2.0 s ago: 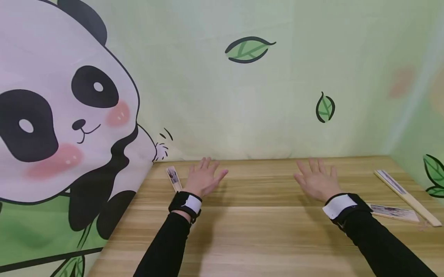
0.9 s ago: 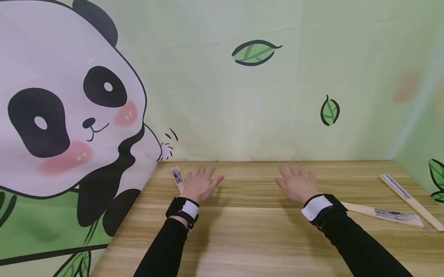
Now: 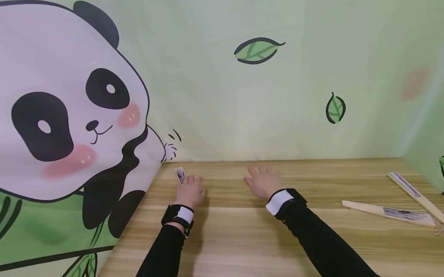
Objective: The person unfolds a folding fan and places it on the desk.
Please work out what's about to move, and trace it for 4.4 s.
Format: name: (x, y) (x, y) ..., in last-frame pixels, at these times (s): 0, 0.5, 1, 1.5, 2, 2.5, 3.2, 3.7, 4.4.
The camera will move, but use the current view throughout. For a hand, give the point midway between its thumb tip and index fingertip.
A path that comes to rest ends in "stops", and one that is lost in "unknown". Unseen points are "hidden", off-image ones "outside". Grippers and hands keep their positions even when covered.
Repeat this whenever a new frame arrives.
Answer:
floral folding fan with bamboo ribs: (182, 178) (182, 178) (178, 179) (179, 177) (182, 180) (197, 177) (261, 171) (291, 166) (309, 154)
left hand: (203, 180) (196, 183) (190, 188) (188, 187) (190, 192) (204, 188) (250, 184) (277, 181) (288, 169)
right hand: (242, 170) (215, 178) (203, 192) (195, 195) (199, 193) (207, 183) (251, 176) (273, 173) (287, 166)

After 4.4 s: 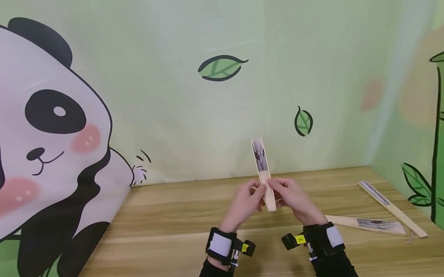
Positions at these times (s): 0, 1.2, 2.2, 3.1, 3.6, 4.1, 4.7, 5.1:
floral folding fan with bamboo ribs: (264, 175) (253, 183) (254, 181) (254, 182) (252, 181) (253, 179) (253, 175) (253, 173)
left hand: (260, 184) (249, 187) (247, 185) (247, 190) (247, 191) (246, 188) (244, 183) (241, 182)
right hand: (259, 181) (250, 185) (252, 183) (253, 184) (254, 183) (256, 184) (258, 182) (262, 178)

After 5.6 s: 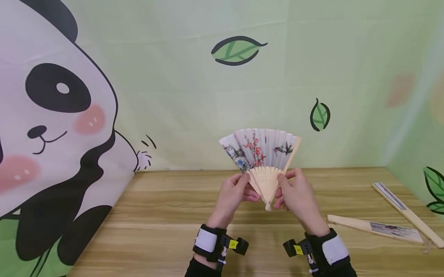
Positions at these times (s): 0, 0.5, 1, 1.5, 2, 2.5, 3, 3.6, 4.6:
floral folding fan with bamboo ribs: (264, 165) (264, 161) (266, 158) (266, 157) (264, 156) (264, 153) (265, 151) (269, 153) (269, 146)
left hand: (248, 174) (246, 171) (245, 169) (243, 169) stops
right hand: (273, 173) (276, 170) (278, 169) (279, 168) (280, 168) (281, 168) (284, 167) (291, 166) (291, 168)

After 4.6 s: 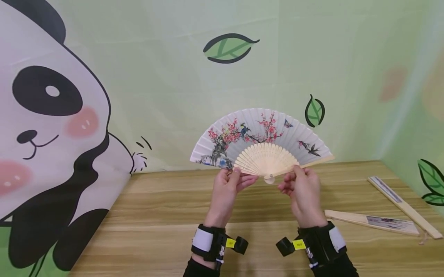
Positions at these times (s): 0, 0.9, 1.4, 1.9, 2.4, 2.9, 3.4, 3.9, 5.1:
floral folding fan with bamboo ribs: (264, 144) (259, 146) (206, 166) (174, 186) (168, 193) (172, 199) stops
left hand: (238, 165) (231, 165) (185, 182) (155, 198) (149, 206) (147, 215) (148, 209) (174, 192) (291, 185)
right hand: (287, 165) (276, 167) (227, 182) (195, 190) (186, 197) (187, 201) (194, 200) (233, 176) (322, 182)

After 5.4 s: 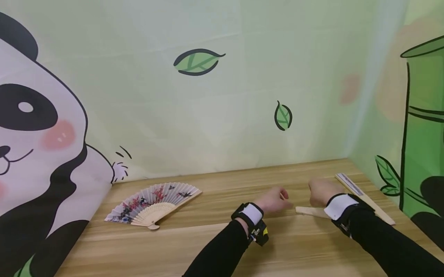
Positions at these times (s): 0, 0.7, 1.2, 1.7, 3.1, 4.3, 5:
floral folding fan with bamboo ribs: (323, 213) (329, 211) (327, 211) (321, 198) (211, 170) (209, 180) (209, 180)
left hand: (282, 198) (298, 208) (299, 207) (290, 197) (217, 183) (213, 184) (212, 184)

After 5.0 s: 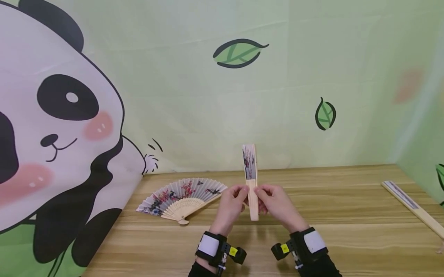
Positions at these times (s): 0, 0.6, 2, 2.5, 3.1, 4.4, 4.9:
floral folding fan with bamboo ribs: (252, 182) (252, 182) (251, 176) (252, 176) (252, 175) (251, 171) (250, 169)
right hand: (248, 187) (249, 189) (254, 185) (254, 185) (254, 185) (256, 181) (258, 179)

